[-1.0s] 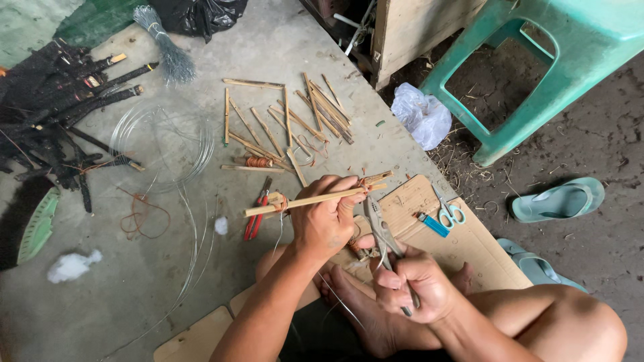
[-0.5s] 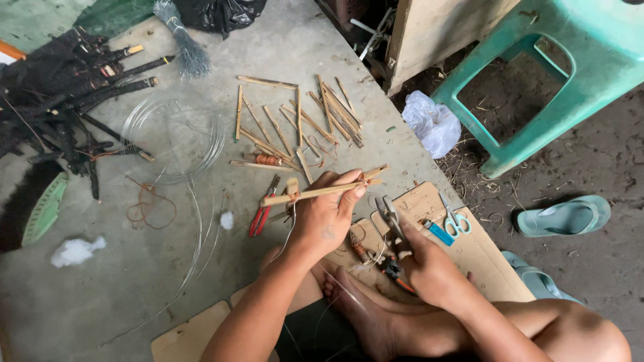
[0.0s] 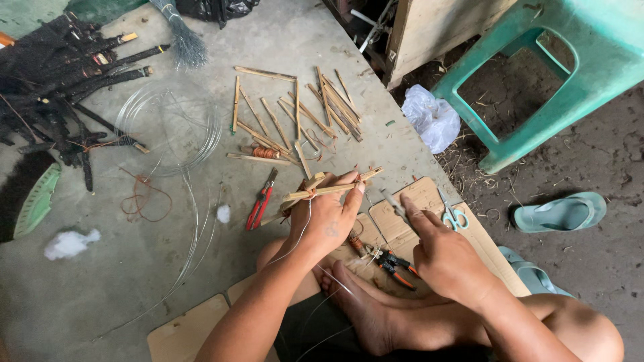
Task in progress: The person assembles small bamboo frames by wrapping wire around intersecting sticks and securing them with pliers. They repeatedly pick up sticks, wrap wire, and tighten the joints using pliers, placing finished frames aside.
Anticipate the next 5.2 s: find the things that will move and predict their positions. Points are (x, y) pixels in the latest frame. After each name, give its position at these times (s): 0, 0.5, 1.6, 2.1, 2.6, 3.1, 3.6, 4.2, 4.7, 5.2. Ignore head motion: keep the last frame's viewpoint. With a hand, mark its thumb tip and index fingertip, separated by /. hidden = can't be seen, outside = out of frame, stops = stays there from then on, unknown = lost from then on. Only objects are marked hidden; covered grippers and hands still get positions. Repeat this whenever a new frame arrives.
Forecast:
wire-bound bamboo frame: (327, 189) (327, 192) (323, 199) (322, 197) (324, 199) (322, 205) stops
grey metal pliers: (399, 210) (381, 211) (395, 232) (396, 217) (384, 213) (382, 216) (381, 217) (393, 235) (392, 240) (393, 223)
left hand: (361, 187)/(355, 172) (363, 189)/(355, 177) (369, 192)/(363, 180) (360, 192)/(356, 180) (361, 196)/(357, 185) (359, 198)/(355, 190) (361, 203)/(356, 191) (361, 206)/(363, 194) (365, 207)/(364, 195) (356, 209)/(358, 198)
right hand: (421, 250)/(403, 190) (410, 256)/(395, 198) (404, 276)/(367, 240) (411, 260)/(399, 222) (412, 258)/(396, 203) (406, 260)/(396, 204) (409, 258)/(394, 207) (409, 274)/(384, 256) (406, 288)/(371, 250) (423, 269)/(405, 213)

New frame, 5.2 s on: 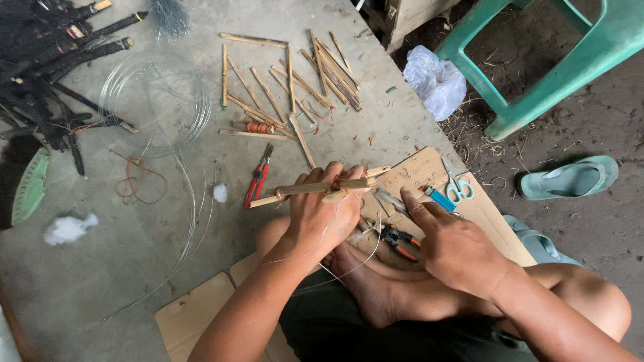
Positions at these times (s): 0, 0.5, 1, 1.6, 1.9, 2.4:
wire-bound bamboo frame: (320, 187) (319, 194) (325, 194) (325, 172) (326, 170) (328, 155)
grey metal pliers: (394, 203) (395, 210) (396, 230) (355, 254) (334, 295) (345, 290)
left hand: (355, 188)/(357, 175) (355, 197)/(361, 174) (373, 189)/(372, 174) (364, 187)/(358, 185) (365, 188)/(358, 188) (364, 191)/(354, 202)
right hand: (425, 246)/(408, 188) (414, 241)/(397, 204) (408, 273)/(373, 235) (368, 297)/(363, 266) (367, 309)/(351, 285) (403, 238)/(409, 228)

